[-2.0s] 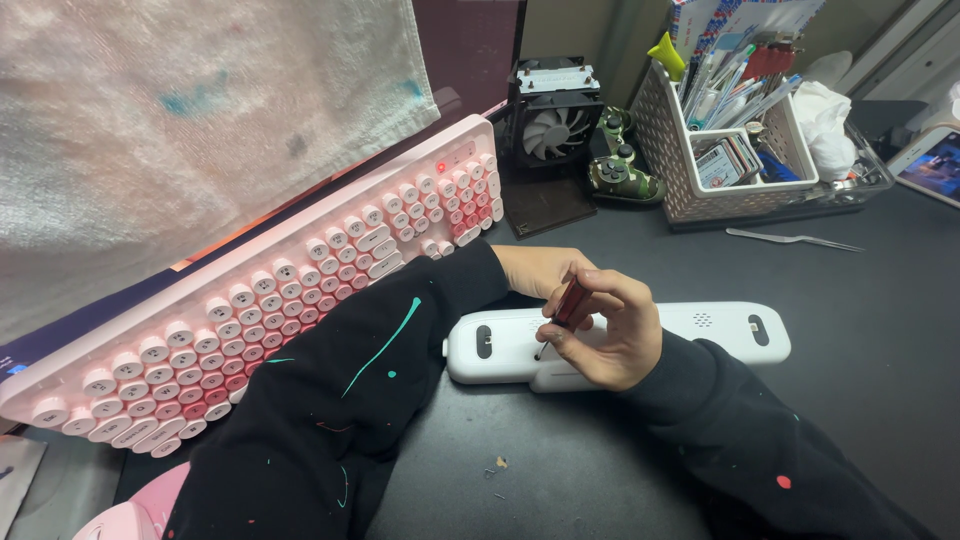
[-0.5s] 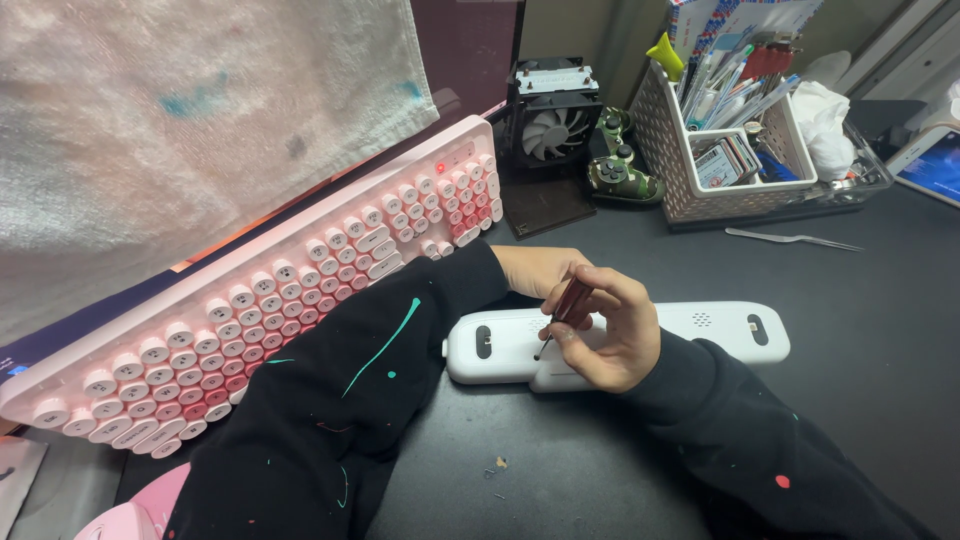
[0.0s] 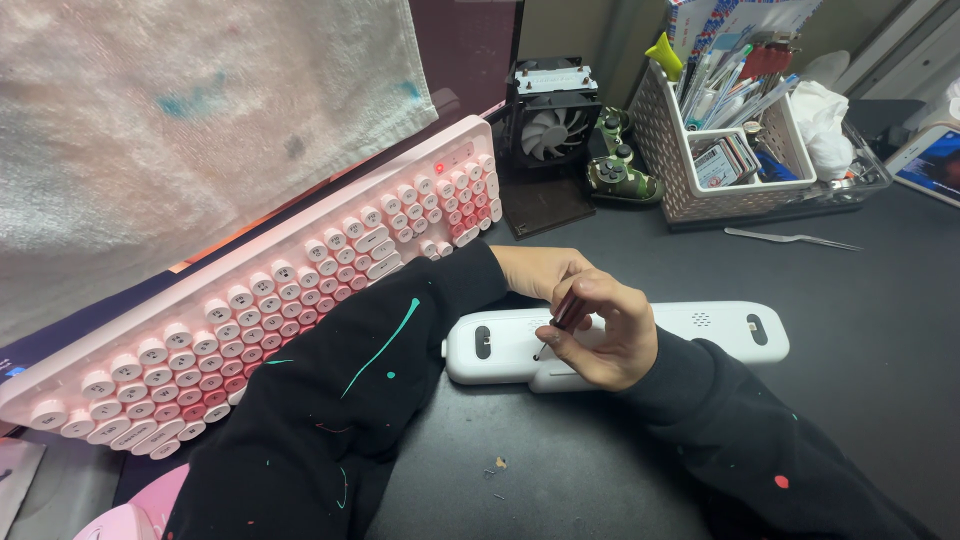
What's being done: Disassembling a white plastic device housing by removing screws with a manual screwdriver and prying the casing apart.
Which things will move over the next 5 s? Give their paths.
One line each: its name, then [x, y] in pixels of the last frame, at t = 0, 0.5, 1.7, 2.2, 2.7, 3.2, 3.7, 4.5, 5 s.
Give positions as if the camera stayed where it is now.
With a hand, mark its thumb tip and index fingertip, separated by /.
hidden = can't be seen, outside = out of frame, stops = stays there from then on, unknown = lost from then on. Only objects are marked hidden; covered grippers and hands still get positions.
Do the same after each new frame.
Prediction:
left hand: [592, 340]/[581, 322] [588, 341]/[580, 321] [578, 334]/[582, 319] [587, 340]/[590, 325] [577, 337]/[577, 322] [582, 337]/[577, 318] [583, 342]/[576, 322] [504, 314]/[516, 302] [553, 339]/[574, 321]
right hand: [541, 327]/[575, 282] [539, 329]/[579, 280] [547, 328]/[574, 261] [541, 330]/[584, 273] [557, 331]/[578, 273] [544, 329]/[577, 272] [541, 332]/[563, 277] [551, 327]/[539, 298] [544, 324]/[545, 287]

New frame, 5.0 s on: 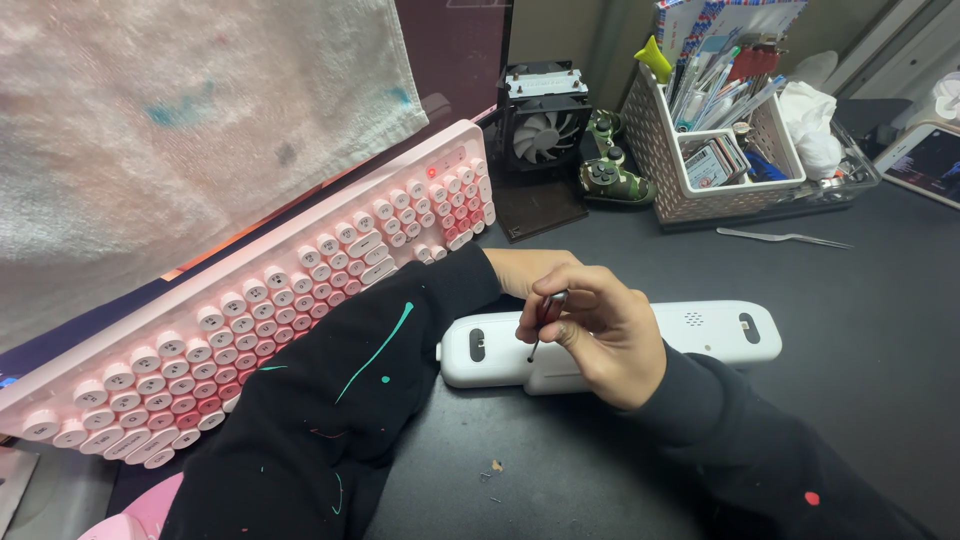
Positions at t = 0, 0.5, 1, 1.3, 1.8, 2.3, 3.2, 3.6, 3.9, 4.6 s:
red-handled screwdriver: [542, 318] [542, 318] [543, 324] [558, 318] [565, 319] [542, 324] [672, 160] [627, 222] [609, 247] [607, 252]
left hand: [545, 340]/[567, 321] [561, 354]/[594, 331] [561, 343]/[582, 323] [568, 332]/[571, 315] [568, 331]/[574, 316] [572, 340]/[596, 321] [575, 329]/[611, 321] [578, 333]/[613, 317] [593, 274]/[603, 267] [518, 223]/[528, 226]
right hand: [535, 325]/[536, 288] [530, 324]/[525, 295] [527, 334]/[521, 310] [539, 332]/[541, 308] [543, 339]/[548, 314] [520, 345]/[524, 332] [651, 168]/[630, 147] [611, 244]/[607, 232] [602, 262]/[598, 245] [596, 263]/[596, 251]

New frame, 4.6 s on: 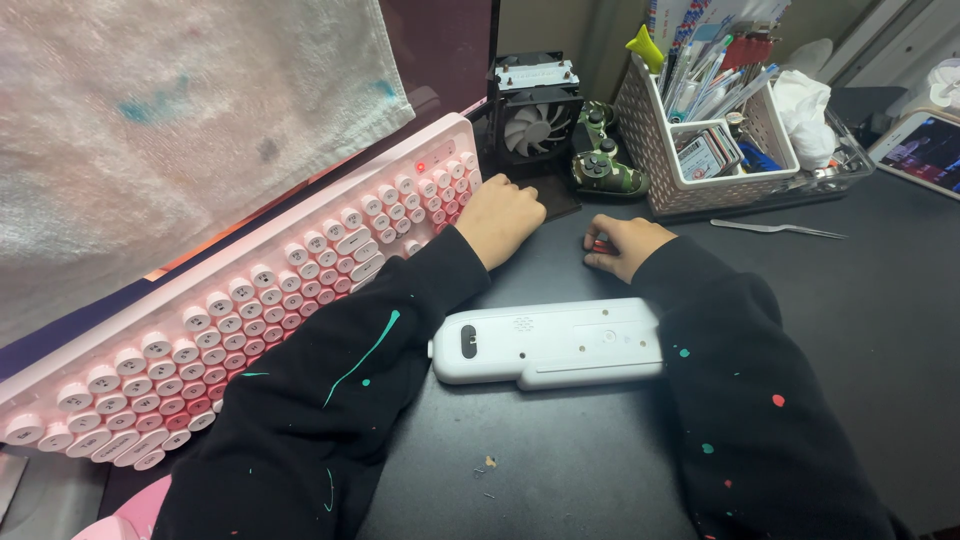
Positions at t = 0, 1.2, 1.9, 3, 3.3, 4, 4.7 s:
red-handled screwdriver: [603, 246] [614, 217] [627, 213] [653, 203] [648, 216] [564, 318] [552, 326]
white plastic device housing: [602, 341] [602, 341] [602, 341] [603, 339] [597, 339] [552, 334] [553, 334]
left hand: [513, 218]/[523, 221] [564, 209]/[579, 190] [581, 205]/[593, 180] [598, 312]/[592, 304] [594, 316]/[588, 303] [543, 308]/[552, 292] [547, 286]/[555, 275]
right hand: [592, 258]/[592, 245] [593, 225]/[591, 205] [591, 209]/[590, 199] [612, 186]/[606, 207] [601, 210]/[598, 210] [554, 332]/[551, 330] [548, 334]/[552, 326]

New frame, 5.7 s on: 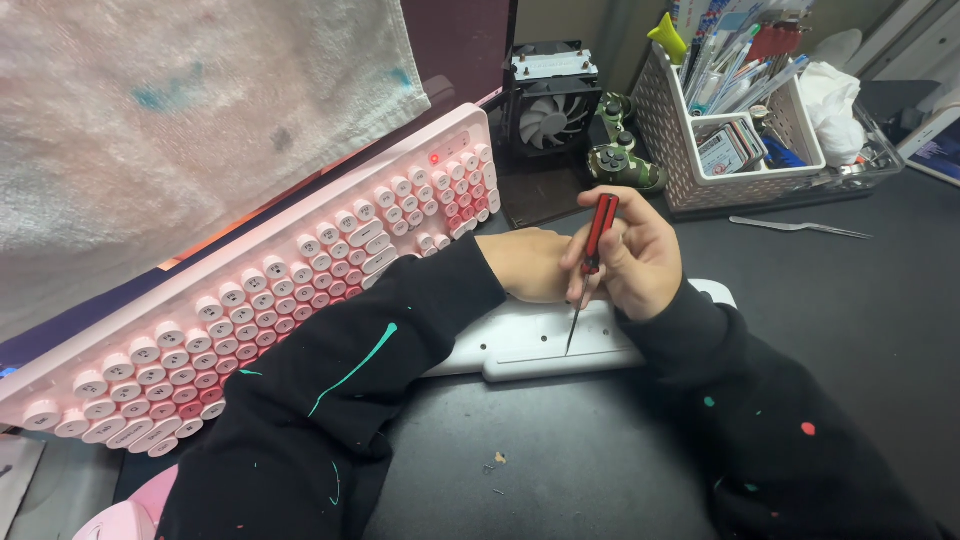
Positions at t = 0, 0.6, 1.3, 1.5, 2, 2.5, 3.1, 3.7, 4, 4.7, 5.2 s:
red-handled screwdriver: [594, 251] [601, 262] [594, 271] [593, 273] [599, 286] [593, 281] [590, 288] [584, 282] [592, 292] [583, 282] [587, 294]
left hand: [598, 281]/[585, 294] [598, 276]/[571, 302] [594, 281]/[568, 302] [593, 283]/[569, 303] [594, 283]/[565, 302] [604, 290]/[569, 309] [595, 284]/[562, 306] [598, 291]/[572, 309] [599, 288]/[568, 306] [592, 294]/[568, 309] [593, 282]/[562, 304]
right hand: [608, 230]/[583, 198] [600, 270]/[612, 206] [598, 292]/[607, 217] [601, 292]/[603, 217] [594, 313]/[616, 243] [577, 294]/[607, 236] [583, 298]/[608, 245] [562, 297]/[597, 234] [567, 302]/[612, 245] [564, 301]/[600, 232] [560, 309]/[611, 250]

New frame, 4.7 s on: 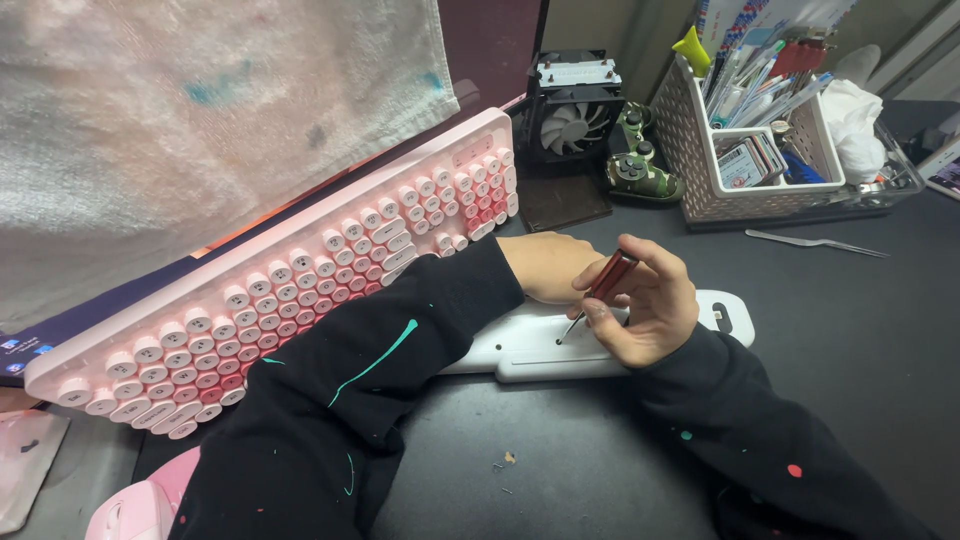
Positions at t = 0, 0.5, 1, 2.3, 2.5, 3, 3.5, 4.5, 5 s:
right hand: [583, 301]/[623, 235] [577, 309]/[632, 253] [596, 308]/[626, 250] [584, 308]/[618, 247] [575, 310]/[615, 246] [576, 313]/[623, 259] [578, 310]/[611, 247] [575, 314]/[621, 261] [577, 309]/[611, 246]

